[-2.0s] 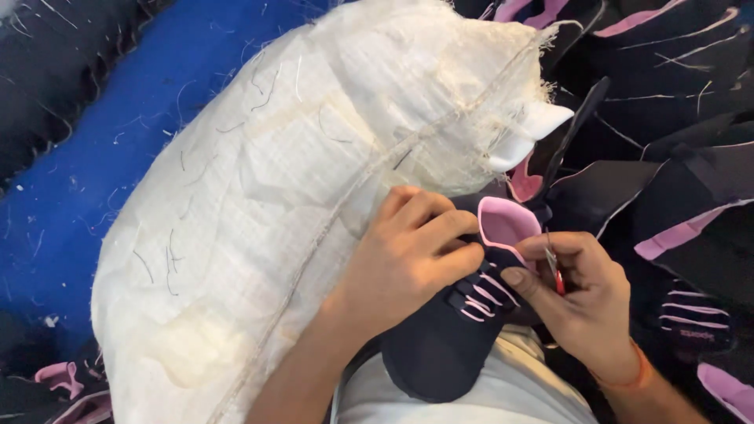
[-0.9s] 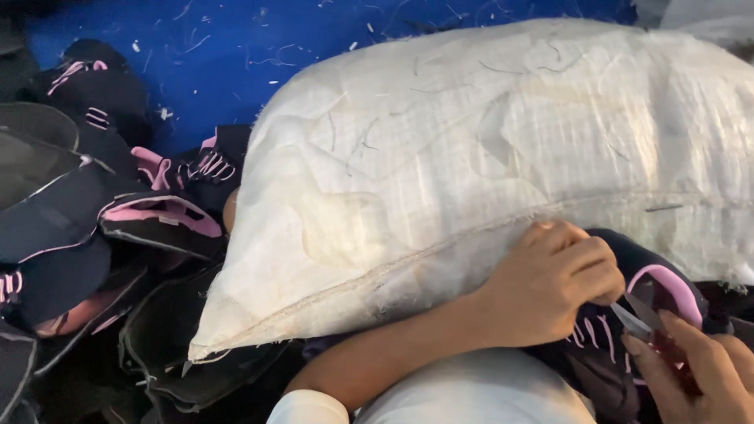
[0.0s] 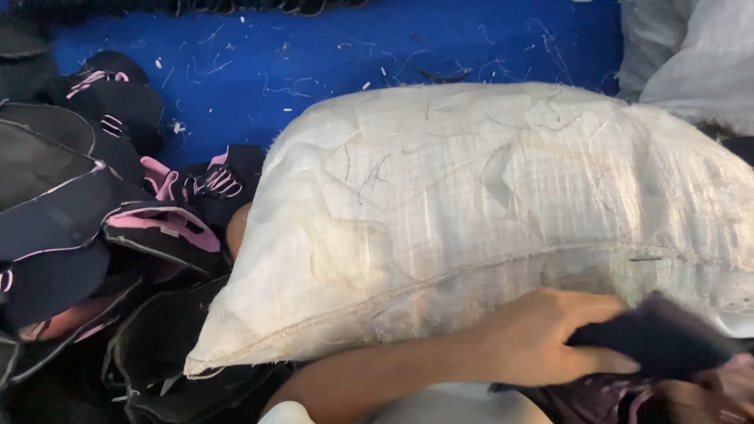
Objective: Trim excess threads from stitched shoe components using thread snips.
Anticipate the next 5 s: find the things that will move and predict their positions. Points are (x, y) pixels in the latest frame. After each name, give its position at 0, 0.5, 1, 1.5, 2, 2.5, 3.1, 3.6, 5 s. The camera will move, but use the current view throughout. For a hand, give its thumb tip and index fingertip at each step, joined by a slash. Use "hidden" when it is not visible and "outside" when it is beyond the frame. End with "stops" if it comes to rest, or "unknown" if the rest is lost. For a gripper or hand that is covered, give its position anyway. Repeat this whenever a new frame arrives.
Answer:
red-handled thread snips: (674, 338) (734, 287) (690, 273) (734, 270) (733, 280) (732, 293) (721, 292) outside hidden
navy shoe upper with pink lining: (654, 353) (588, 246) (558, 229) (599, 245) (609, 230) (577, 212) (575, 227) (606, 251) hidden
left hand: (622, 370)/(617, 335) (551, 334)/(594, 296) (624, 309)/(588, 285) (528, 205)/(541, 173) (551, 215)/(534, 159) (682, 280)/(671, 242) (469, 172)/(480, 177) (631, 281)/(656, 257) (616, 158)/(617, 147)
right hand: (647, 378)/(694, 369) (701, 301)/(686, 283) (651, 273)/(646, 257) (698, 268)/(686, 258) (702, 284)/(737, 265) (678, 265)/(684, 251) (647, 272)/(686, 244) (681, 268)/(718, 255) outside

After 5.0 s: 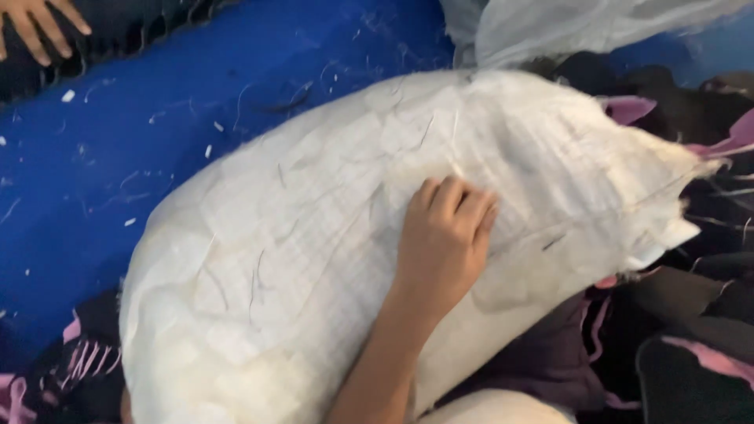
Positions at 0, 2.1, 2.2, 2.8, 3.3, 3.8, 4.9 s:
red-handled thread snips: hidden hidden hidden (642, 306) (621, 302) (597, 317) hidden
navy shoe upper with pink lining: hidden hidden (550, 159) (536, 295) (559, 305) (542, 308) (622, 317)
left hand: (496, 213)/(494, 203) (491, 218)/(487, 206) (477, 223)/(475, 198) (464, 281)/(453, 243) (565, 316)/(578, 287) (526, 309)/(547, 297) (549, 412)/(578, 406)

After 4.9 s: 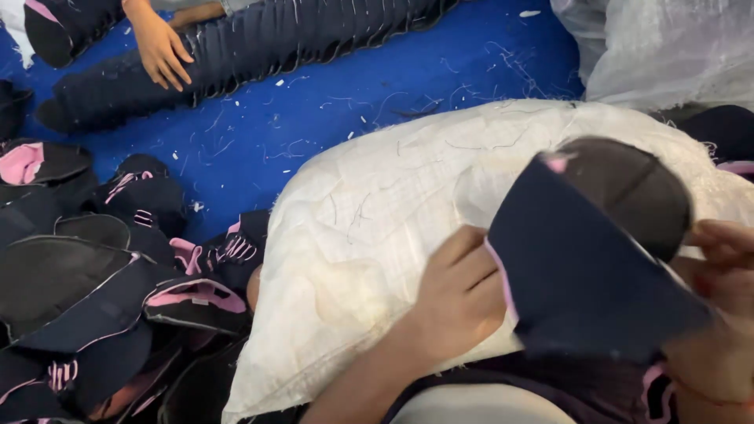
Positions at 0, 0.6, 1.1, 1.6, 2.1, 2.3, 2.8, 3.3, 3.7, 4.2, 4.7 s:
red-handled thread snips: hidden (519, 369) (529, 317) (540, 260) (522, 255) (524, 259) (515, 282) (514, 271) (609, 301) (544, 283) (540, 265)
navy shoe upper with pink lining: (589, 253) (473, 255) (511, 267) (501, 250) (495, 250) (495, 255) (504, 292) (512, 300) (507, 293) (528, 270) (524, 254)
left hand: (500, 298)/(516, 283) (454, 293)/(403, 215) (488, 248)/(498, 197) (501, 244)/(479, 219) (466, 253)/(465, 252) (409, 255)/(400, 242) (458, 249)/(459, 241) (417, 226)/(408, 220) (462, 258)/(465, 249) (481, 268)/(488, 256) (503, 248)/(509, 229)
right hand: (695, 250)/(675, 245) (522, 374)/(500, 331) (561, 270)/(569, 255) (527, 290)/(547, 249) (512, 269)/(538, 255) (509, 273)/(537, 259) (514, 290)/(522, 284) (493, 284)/(522, 262) (577, 309)/(606, 290) (532, 292)/(563, 277) (530, 275)/(561, 264)

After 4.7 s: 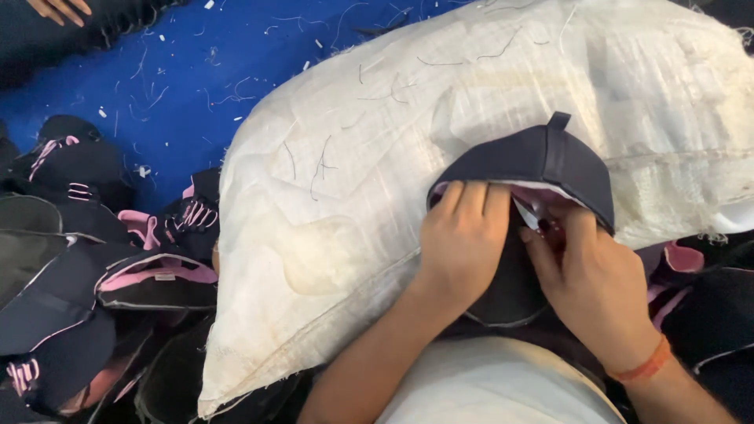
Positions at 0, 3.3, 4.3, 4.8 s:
red-handled thread snips: (538, 224) hidden (614, 217) (623, 234)
left hand: (498, 210)/(503, 187) (548, 304)/(503, 217) (521, 260)/(519, 239) (490, 227)/(483, 229)

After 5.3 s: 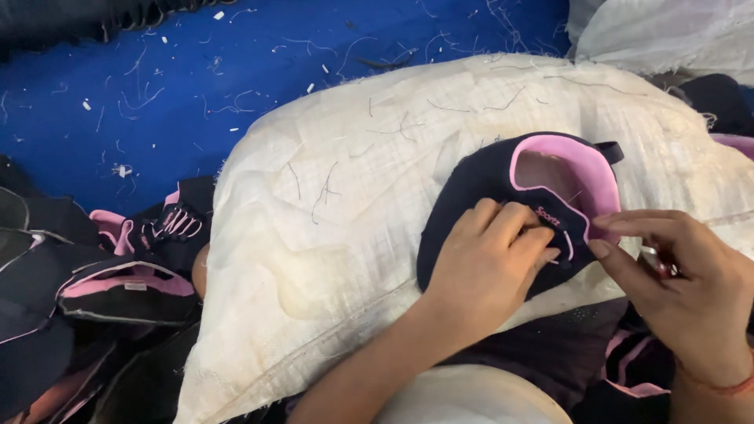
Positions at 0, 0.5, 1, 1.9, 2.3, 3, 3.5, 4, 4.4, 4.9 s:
red-handled thread snips: (664, 263) (629, 263) (599, 238) (607, 238) (660, 268) (632, 260) (631, 246) (656, 238) (694, 250) (651, 255)
navy shoe upper with pink lining: (521, 219) (512, 214) (503, 217) (515, 221) (525, 224) (519, 226) (522, 227) (506, 223) (522, 225) (521, 227)
left hand: (555, 255)/(552, 238) (525, 251)/(532, 238) (507, 246)/(519, 233) (498, 230)/(499, 220) (541, 221)/(564, 192) (563, 226)/(565, 214) (517, 220)/(560, 187) (481, 202)/(495, 179) (481, 204)/(487, 194) (515, 211)/(531, 176)
right hand: (594, 240)/(615, 226) (578, 258)/(612, 223) (594, 264)/(615, 231) (604, 260)/(629, 240) (641, 278)/(682, 264) (608, 271)/(643, 239) (614, 259)/(635, 222) (646, 260)/(671, 220) (629, 258)/(669, 223) (619, 262)/(655, 230)

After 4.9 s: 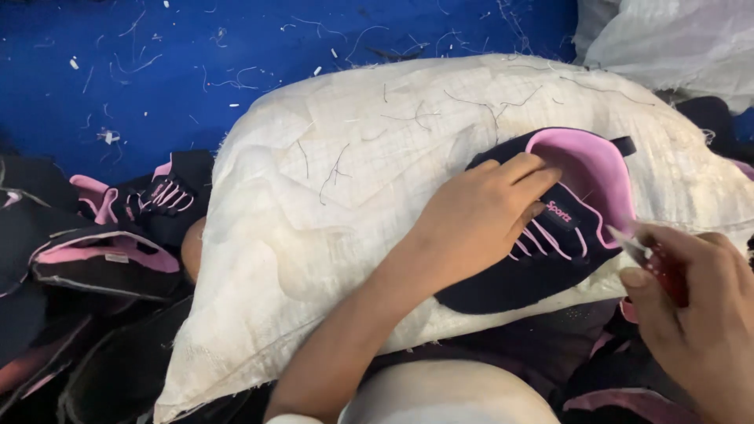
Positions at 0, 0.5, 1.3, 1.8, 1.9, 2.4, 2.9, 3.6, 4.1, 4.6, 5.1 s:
red-handled thread snips: (650, 259) (587, 233) (568, 222) (567, 223) (565, 223) (569, 217) (577, 222) (585, 211) (584, 223) (574, 222) (572, 220)
navy shoe upper with pink lining: (538, 224) (522, 224) (519, 228) (515, 227) (515, 227) (514, 227) (516, 227) (511, 225) (502, 227) (508, 228) (512, 225)
left hand: (532, 208)/(554, 175) (528, 211)/(559, 185) (518, 209)/(562, 186) (514, 205)/(563, 178) (513, 206)/(562, 175) (514, 204)/(561, 174) (512, 202)/(561, 176) (511, 201)/(555, 175) (509, 209)/(539, 192) (518, 216)/(520, 208) (502, 211)/(515, 205)
right hand: (620, 264)/(655, 237) (577, 249)/(602, 222) (566, 238)/(585, 210) (563, 245)/(585, 208) (561, 245)/(581, 210) (571, 238)/(600, 213) (572, 245)/(601, 207) (586, 236)/(613, 221) (582, 251)/(616, 224) (576, 246)/(611, 231) (575, 247)/(611, 237)

